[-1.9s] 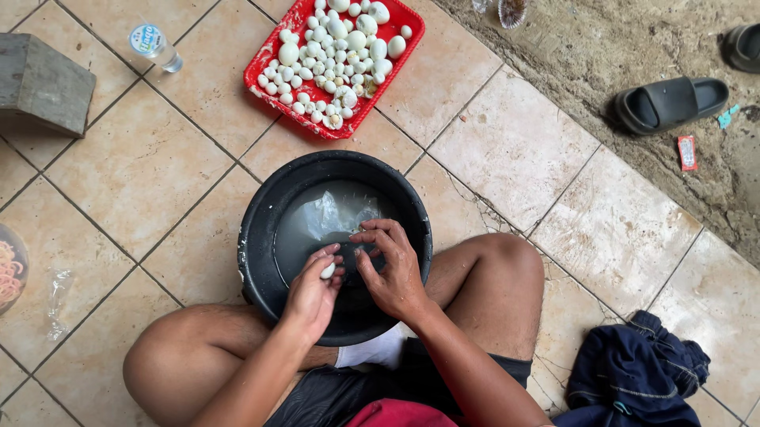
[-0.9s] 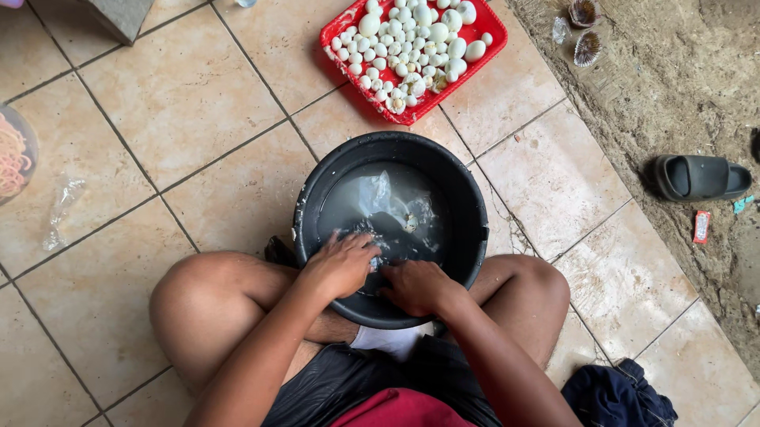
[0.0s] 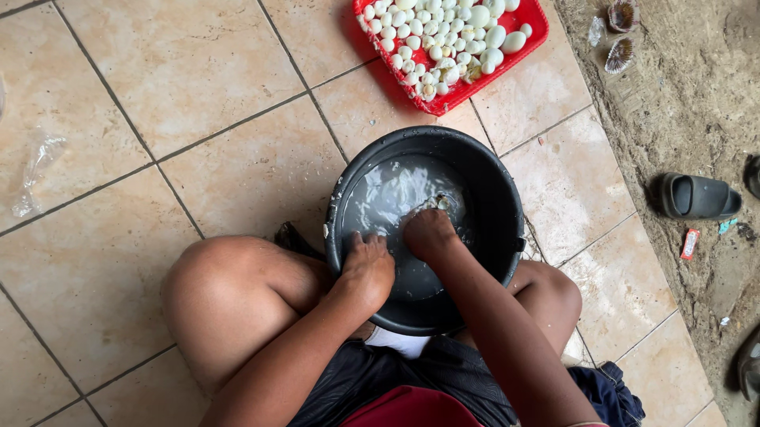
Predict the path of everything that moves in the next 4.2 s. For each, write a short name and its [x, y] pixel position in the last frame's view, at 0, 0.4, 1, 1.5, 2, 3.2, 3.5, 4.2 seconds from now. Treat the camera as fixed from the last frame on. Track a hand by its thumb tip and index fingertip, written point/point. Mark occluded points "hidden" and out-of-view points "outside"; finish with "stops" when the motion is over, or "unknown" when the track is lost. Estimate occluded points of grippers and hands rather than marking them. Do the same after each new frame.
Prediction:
small quail egg: hidden hidden hidden hidden hidden hidden [398, 299] [406, 269]
black plastic bag: [404, 254] [408, 245] [410, 257] [405, 231] [394, 249] [474, 274] [499, 277] [576, 301]
left hand: [381, 268]/[381, 251] [390, 283]/[396, 280] [402, 302]/[399, 302] [414, 310]/[393, 297] [415, 311]/[399, 304] [395, 287]/[384, 280] [389, 282]/[386, 273] [408, 268]/[404, 254]
right hand: [414, 233]/[416, 232] [448, 248]/[436, 231] [408, 274]/[406, 270] [412, 232]/[422, 209] [399, 264]/[402, 250] [416, 310]/[412, 291] [402, 303]/[397, 286] [410, 279]/[414, 260]

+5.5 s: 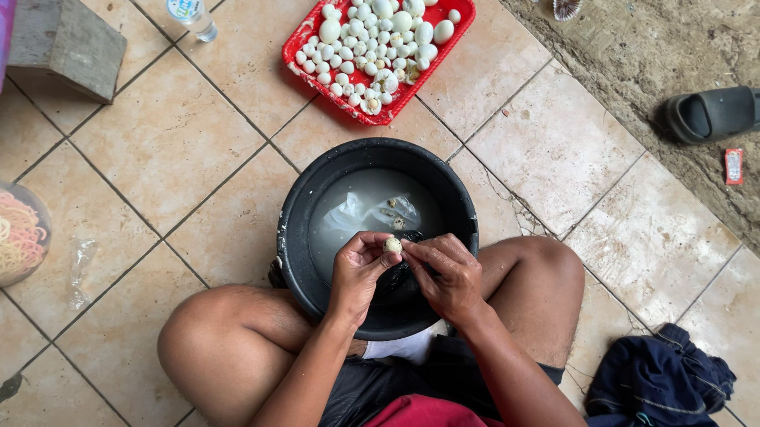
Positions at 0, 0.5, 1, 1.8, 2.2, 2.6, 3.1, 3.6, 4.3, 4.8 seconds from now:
small quail egg: [393, 246] [403, 249] [406, 254] [395, 247] [400, 249] [381, 244] [401, 248] [406, 253] [389, 240] [406, 252]
left hand: [400, 254]/[393, 238] [404, 253]/[407, 241] [407, 256]/[413, 247] [394, 252]/[399, 233] [397, 255]/[407, 234] [374, 247]/[383, 233] [391, 254]/[393, 240] [396, 258]/[399, 243] [378, 246]/[392, 230] [395, 251]/[414, 239]
right hand: [406, 255]/[405, 240] [416, 253]/[418, 246] [414, 255]/[421, 247] [406, 254]/[409, 243] [413, 253]/[419, 249] [418, 243]/[428, 229] [421, 246]/[426, 242] [424, 245]/[429, 245] [420, 244]/[427, 230] [420, 249]/[423, 244]

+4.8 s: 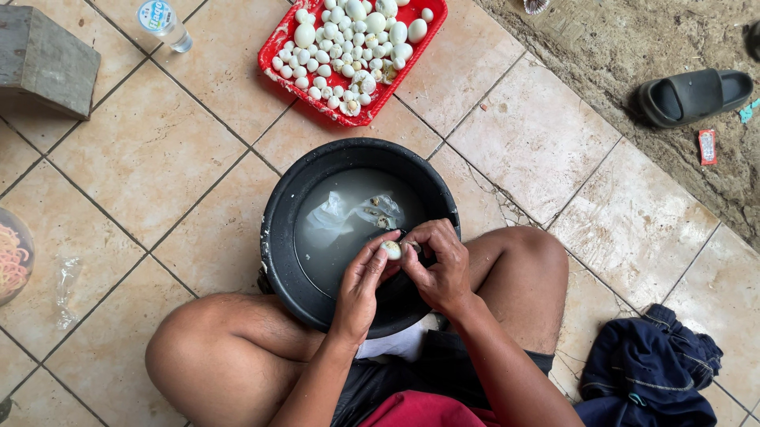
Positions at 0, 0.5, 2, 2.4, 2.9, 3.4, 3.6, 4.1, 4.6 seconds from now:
black plastic bag: [394, 279] [394, 279] [394, 279] [394, 279] [394, 279] [394, 279] [328, 268] [327, 269] [357, 279]
left hand: [380, 250]/[399, 237] [379, 258]/[397, 237] [347, 241]/[352, 230] [367, 226]/[374, 227] [287, 94]/[309, 92] [375, 250]/[380, 255] [368, 276]/[373, 271] [390, 305]/[376, 298] [390, 307]/[386, 309]
right hand: [404, 246]/[407, 241] [407, 238]/[411, 236] [397, 242]/[401, 238] [394, 246]/[397, 239] [393, 246]/[396, 241] [396, 254]/[392, 247] [393, 272]/[388, 269] [382, 261]/[377, 257] [386, 269]/[387, 264]

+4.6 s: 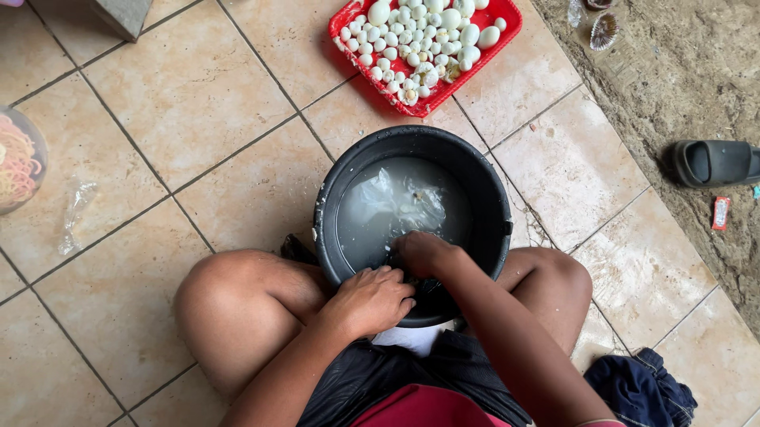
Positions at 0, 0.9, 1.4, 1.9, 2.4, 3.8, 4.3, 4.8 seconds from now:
small speckled quail egg: hidden [411, 237] [392, 231] [409, 251] hidden [418, 238] [419, 245] [416, 246]
black plastic bag: [406, 266] [458, 281] stops
left hand: [411, 300]/[403, 301] [417, 248]/[413, 226] [397, 234]/[395, 223] [410, 235]/[399, 219] [393, 225]/[388, 205] [424, 245]/[423, 227] [420, 251]/[424, 236] [419, 250]/[423, 238]
right hand: [402, 263]/[403, 258] [431, 244]/[419, 234] [416, 254]/[411, 240] [404, 263]/[409, 249] [394, 305]/[385, 297] [431, 246]/[436, 242] [432, 250]/[438, 247] [429, 251]/[435, 250]

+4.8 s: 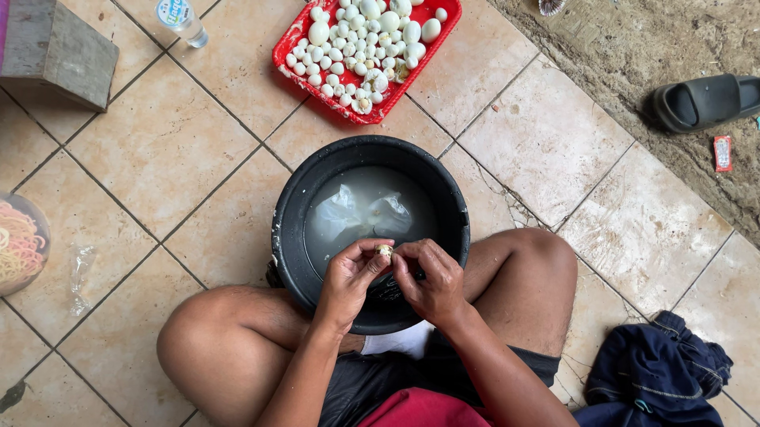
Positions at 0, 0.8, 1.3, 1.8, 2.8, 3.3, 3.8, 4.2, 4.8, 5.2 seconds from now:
small speckled quail egg: [384, 251] [387, 254] [367, 244] [384, 250] [385, 247] [387, 246] [384, 244] [369, 237] [384, 247] [379, 253]
left hand: [387, 254]/[393, 241] [383, 251]/[400, 238] [357, 238]/[382, 229] [383, 249]/[399, 235] [375, 247]/[387, 235] [378, 248]/[386, 236] [376, 242]/[397, 233] [358, 238]/[376, 225] [385, 249]/[397, 237] [380, 257]/[391, 238]
right hand: [396, 254]/[401, 252] [393, 255]/[400, 249] [409, 235]/[413, 224] [396, 250]/[400, 245] [400, 239]/[402, 236] [399, 242]/[401, 240] [407, 234]/[407, 237] [399, 242]/[405, 228] [394, 251]/[401, 242] [407, 239]/[413, 236]

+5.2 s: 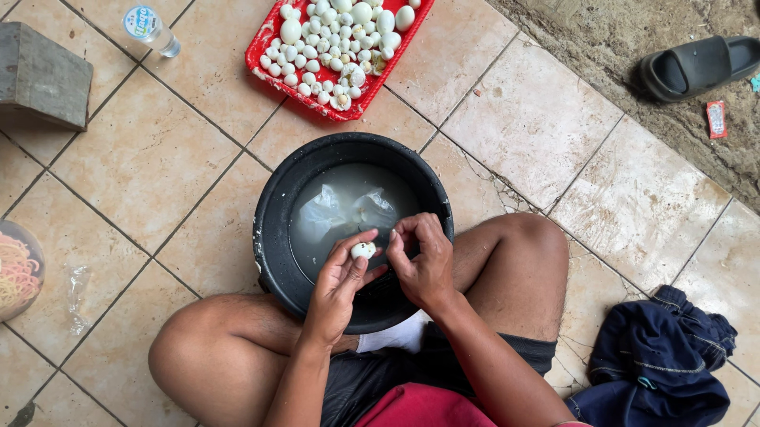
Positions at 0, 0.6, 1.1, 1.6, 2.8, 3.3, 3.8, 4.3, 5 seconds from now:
small speckled quail egg: [363, 250] [364, 257] [362, 246] [357, 247] [357, 244] [361, 240] [354, 231] [341, 222] [326, 212]
left hand: [364, 255]/[375, 234] [364, 260]/[373, 241] [362, 242]/[373, 222] [364, 257]/[354, 237] [348, 247]/[351, 232] [358, 240]/[374, 222] [340, 235]/[355, 215] [335, 195]/[331, 195] [318, 198]/[333, 192]
right hand: [391, 233]/[397, 230] [378, 251]/[381, 246] [379, 256]/[382, 251] [373, 256]/[372, 240] [372, 249]/[374, 236] [376, 254]/[377, 247] [391, 233]/[392, 219] [377, 237]/[375, 212] [359, 260]/[360, 246]

